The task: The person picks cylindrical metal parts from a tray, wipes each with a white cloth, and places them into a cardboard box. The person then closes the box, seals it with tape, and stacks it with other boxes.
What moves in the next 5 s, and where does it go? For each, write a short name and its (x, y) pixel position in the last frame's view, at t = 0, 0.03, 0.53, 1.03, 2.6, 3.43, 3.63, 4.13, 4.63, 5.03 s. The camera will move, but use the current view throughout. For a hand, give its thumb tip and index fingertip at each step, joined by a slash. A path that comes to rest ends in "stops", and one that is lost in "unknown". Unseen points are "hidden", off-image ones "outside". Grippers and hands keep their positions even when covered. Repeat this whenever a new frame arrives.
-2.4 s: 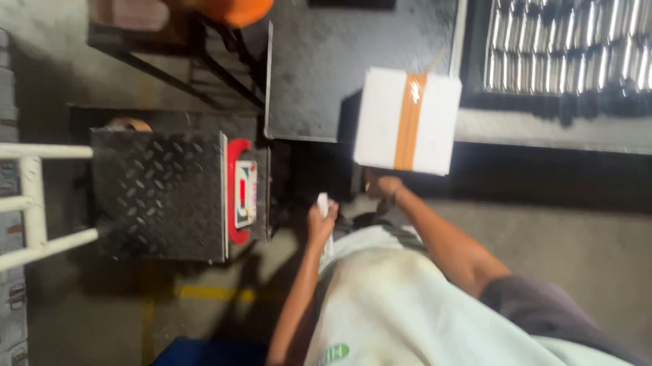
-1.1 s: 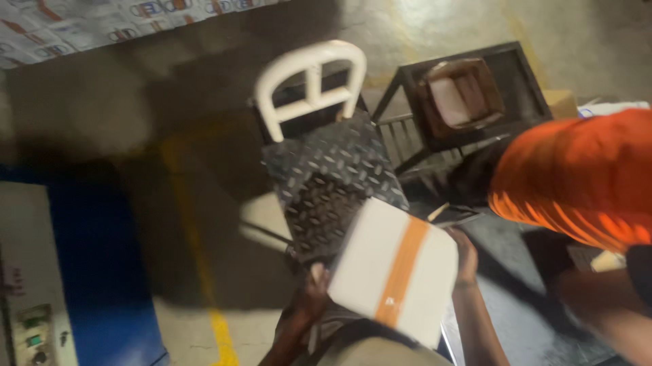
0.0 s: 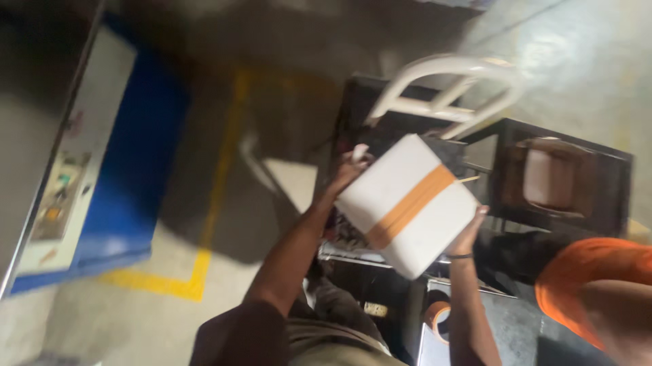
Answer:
white carton sealed with brown tape: (410, 205) (410, 207) (340, 292) outside hidden hidden hidden hidden hidden hidden
white bundle of plastic sleeves: (360, 154) (359, 157) (282, 363) outside outside outside outside (275, 323) (356, 281) (416, 323)
left hand: (375, 157)/(375, 143) (373, 162)/(371, 149) (304, 302)/(302, 301) outside outside outside outside (277, 327)/(271, 325) (388, 292)/(384, 288) (424, 332)/(442, 313)
right hand: (491, 199)/(467, 186) (490, 198)/(464, 185) (350, 240)/(334, 241) outside outside outside outside outside outside outside

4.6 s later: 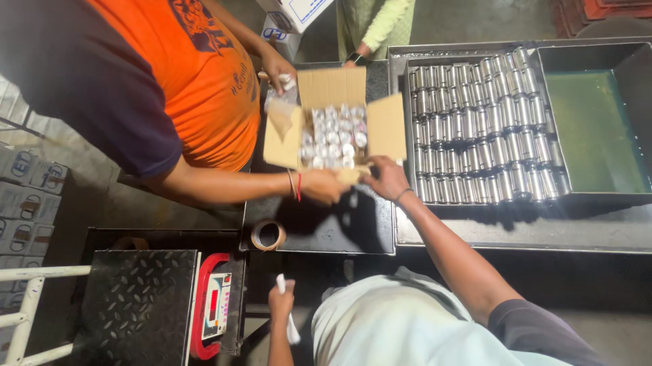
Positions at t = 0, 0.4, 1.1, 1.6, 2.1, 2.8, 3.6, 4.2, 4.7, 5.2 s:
white cardboard box of wrapped metal parts: (333, 135) (338, 202) (382, 212) (386, 213) (386, 212) (383, 212) (379, 213) (383, 209) stops
white bundle of plastic sleeves: (286, 308) (299, 262) (344, 256) (327, 229) (333, 233) (349, 273) (352, 274) (374, 248) (405, 224) (402, 226)
clear plastic sleeve: hidden hidden hidden hidden hidden hidden hidden hidden (434, 237) (419, 225)
left hand: (293, 275)/(294, 276) (306, 254)/(288, 239) (359, 262)/(335, 235) (356, 242)/(353, 207) (353, 246)/(350, 207) (360, 255)/(354, 249) (364, 258)/(360, 252) (371, 234)/(372, 227) (416, 234)/(412, 229) (416, 226)/(407, 224)
right hand: (360, 178)/(365, 162) (372, 249)/(374, 221) (422, 263)/(422, 247) (424, 270)/(427, 251) (419, 248)/(420, 241) (404, 271)/(412, 245) (407, 261)/(411, 248) (398, 236)/(398, 228) (438, 242)/(442, 234) (497, 199)/(514, 203)

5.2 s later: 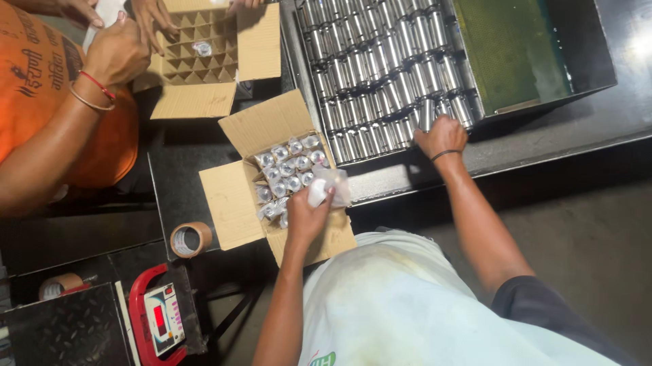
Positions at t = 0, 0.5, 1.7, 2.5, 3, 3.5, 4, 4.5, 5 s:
white bundle of plastic sleeves: (318, 193) (348, 204) (299, 215) (303, 201) (303, 226) (303, 230) (297, 221) (332, 183) (302, 194)
shiny steel cylinder: (427, 116) (356, 185) (352, 188) (364, 182) (335, 193) (338, 197) hidden hidden hidden
clear plastic sleeve: (335, 187) (323, 186) (336, 205) (330, 186) (325, 195) (336, 201) hidden hidden hidden
clear plastic sleeve: hidden hidden hidden hidden hidden hidden hidden (354, 185) (331, 177)
left hand: (330, 189)/(323, 189) (340, 201)/(341, 191) (313, 197)/(314, 197) (316, 191)/(313, 188) (298, 194)/(303, 200) (302, 212)/(307, 204) (300, 203)/(302, 196) (339, 192)/(333, 188) (315, 189)/(311, 192)
right hand: (419, 132)/(437, 131) (354, 190)/(347, 180) (335, 190)/(340, 187) (376, 177)/(372, 181) (341, 202)/(335, 194) (344, 209)/(339, 194) (330, 198)/(327, 192) (350, 200)/(350, 182) (391, 103)/(406, 108)

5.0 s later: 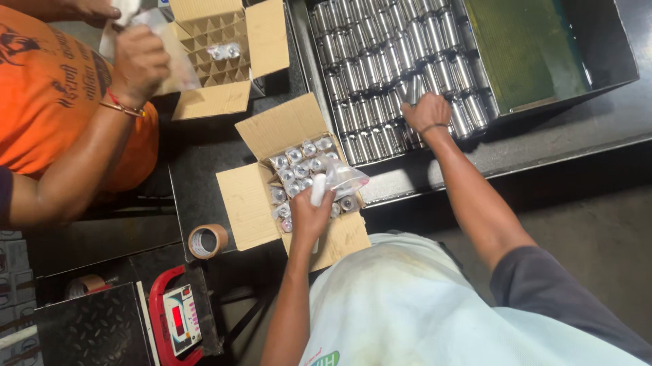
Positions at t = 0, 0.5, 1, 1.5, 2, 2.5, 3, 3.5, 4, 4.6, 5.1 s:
white bundle of plastic sleeves: (318, 196) (327, 215) (309, 232) (301, 238) (306, 209) (305, 205) (346, 206) (293, 253) (295, 247) (321, 184) (300, 205)
shiny steel cylinder: (414, 91) (345, 195) (339, 185) hidden hidden hidden hidden hidden hidden hidden hidden
shiny steel cylinder: hidden hidden hidden hidden hidden (420, 88) (338, 192) (284, 171) (279, 174) hidden hidden
clear plastic sleeve: (346, 179) (341, 197) (337, 187) hidden hidden hidden hidden hidden hidden hidden hidden
clear plastic sleeve: hidden hidden hidden hidden (346, 206) (329, 192) (315, 200) (282, 172) (278, 176) hidden hidden
clear plastic sleeve: hidden hidden hidden hidden hidden hidden hidden hidden hidden (331, 189) (310, 200)
left hand: (331, 191)/(326, 194) (334, 197)/(339, 194) (306, 209)/(306, 212) (299, 220)/(303, 212) (320, 203)/(317, 195) (318, 194)/(314, 203) (340, 203)/(342, 198) (279, 228)/(285, 232) (292, 229)/(295, 221) (333, 188)/(329, 187) (308, 198)/(304, 197)
right hand: (405, 106)/(420, 110) (355, 199)/(349, 188) (336, 189)/(340, 182) (301, 186)/(303, 169) (339, 199)/(346, 184) (399, 107)/(417, 99) (351, 199)/(346, 185) (278, 174)/(277, 168) (281, 181)/(267, 166) (347, 191)/(345, 178) (422, 141)/(438, 134)

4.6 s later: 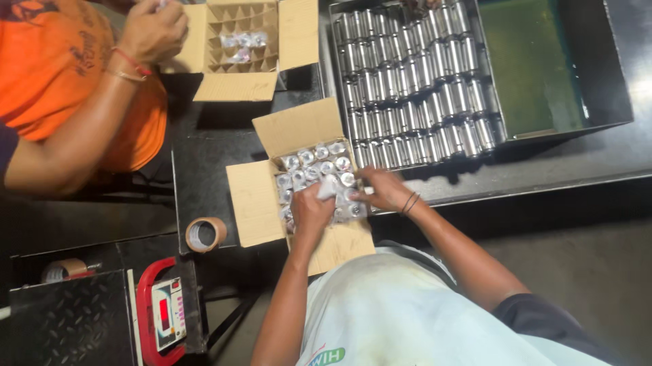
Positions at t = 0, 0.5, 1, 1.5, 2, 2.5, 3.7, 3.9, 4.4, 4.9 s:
white cardboard box of wrapped metal parts: (317, 187) (317, 187) (317, 187) (317, 187) (317, 187) (317, 187) (318, 188) (322, 187) (306, 223) (302, 225)
white bundle of plastic sleeves: (327, 189) (307, 208) (323, 205) (328, 200) (351, 207) (281, 258) (305, 256) (311, 244) (244, 216) (284, 235)
shiny steel cylinder: hidden (442, 142) (442, 142) (381, 194) (336, 201) (273, 170) (252, 190) (252, 190) (252, 190) hidden
clear plastic sleeve: (346, 195) (325, 204) (339, 194) (338, 191) (323, 204) (269, 169) (252, 190) (252, 190) (252, 190) hidden
left hand: (339, 194)/(335, 193) (316, 202)/(311, 200) (333, 197)/(326, 191) (339, 194)/(334, 188) (347, 211)/(351, 204) (274, 232)/(280, 238) (317, 253)/(304, 242) (321, 225)/(316, 229) (277, 225)/(230, 209) (302, 227)/(296, 204)
right hand: (353, 199)/(353, 185) (427, 158)/(442, 153) (422, 158)/(440, 150) (406, 183)/(389, 192) (353, 199)/(350, 189) (289, 170)/(293, 155) (355, 185)/(357, 185) (394, 207)/(382, 209) (330, 186)/(344, 153) (333, 239)/(338, 211)

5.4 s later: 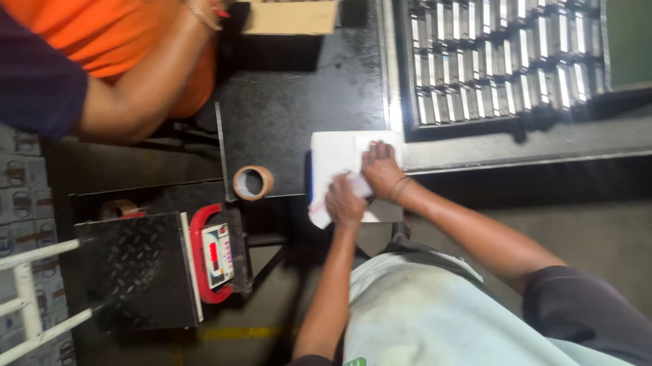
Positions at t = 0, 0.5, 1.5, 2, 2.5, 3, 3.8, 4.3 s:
white bundle of plastic sleeves: (336, 200) (358, 196) (343, 198) (344, 198) (342, 198) (342, 198) (340, 199) (339, 204)
roll of brown packing tape: (253, 182) (258, 186) (364, 164) (368, 161) (364, 163) (364, 162) (358, 165) (354, 182)
left hand: (354, 191)/(348, 170) (369, 195)/(363, 179) (369, 185)/(362, 168) (368, 184)/(363, 170) (366, 184)/(361, 164) (372, 189)/(363, 166) (371, 189)/(359, 167) (372, 181)/(344, 176)
right hand: (369, 186)/(371, 151) (274, 197)/(268, 191) (371, 180)/(373, 146) (404, 151)/(404, 146) (367, 164)/(367, 158) (370, 165)/(366, 157) (360, 155)/(360, 150) (363, 128)/(364, 117)

